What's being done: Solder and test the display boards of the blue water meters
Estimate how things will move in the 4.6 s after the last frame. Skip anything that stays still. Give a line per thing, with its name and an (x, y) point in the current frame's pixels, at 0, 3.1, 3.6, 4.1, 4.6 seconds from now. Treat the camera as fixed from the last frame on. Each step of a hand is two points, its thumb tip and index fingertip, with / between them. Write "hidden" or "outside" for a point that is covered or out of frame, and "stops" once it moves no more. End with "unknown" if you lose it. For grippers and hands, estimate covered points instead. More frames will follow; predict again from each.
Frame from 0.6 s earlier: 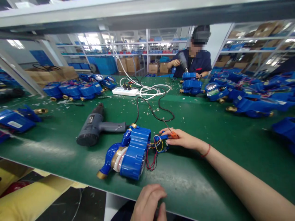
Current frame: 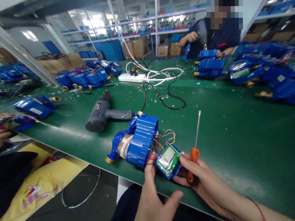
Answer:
orange-handled screwdriver: (195, 153) hidden hidden (223, 154) (142, 142)
green LCD display board in blue holder: (169, 161) (174, 168) (174, 170) (169, 172) (166, 172)
left hand: (172, 187)/(151, 157) (183, 180)/(164, 158) (183, 183)/(165, 157) (173, 190)/(159, 163) (176, 185)/(152, 162)

